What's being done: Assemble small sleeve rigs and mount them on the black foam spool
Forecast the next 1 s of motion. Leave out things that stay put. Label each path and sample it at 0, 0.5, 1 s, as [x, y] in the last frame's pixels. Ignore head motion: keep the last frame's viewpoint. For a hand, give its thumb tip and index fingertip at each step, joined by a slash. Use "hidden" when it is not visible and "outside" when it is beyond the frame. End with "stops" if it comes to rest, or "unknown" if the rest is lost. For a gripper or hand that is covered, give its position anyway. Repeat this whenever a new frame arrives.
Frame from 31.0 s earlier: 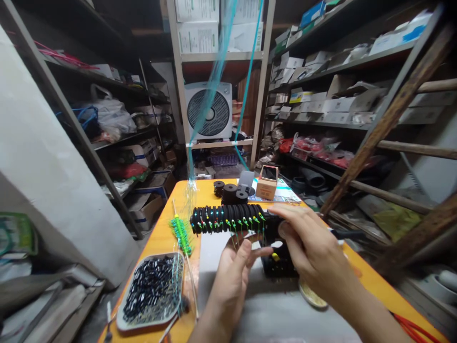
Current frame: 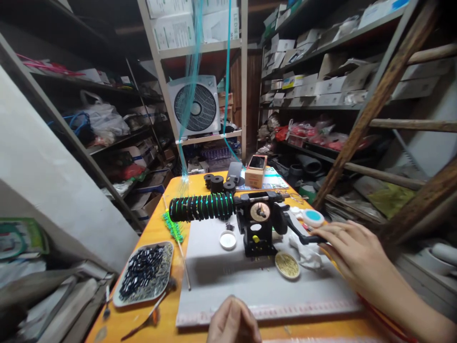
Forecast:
right hand: [324, 243]/[312, 232] [314, 242]/[305, 232] [325, 240]/[314, 227]

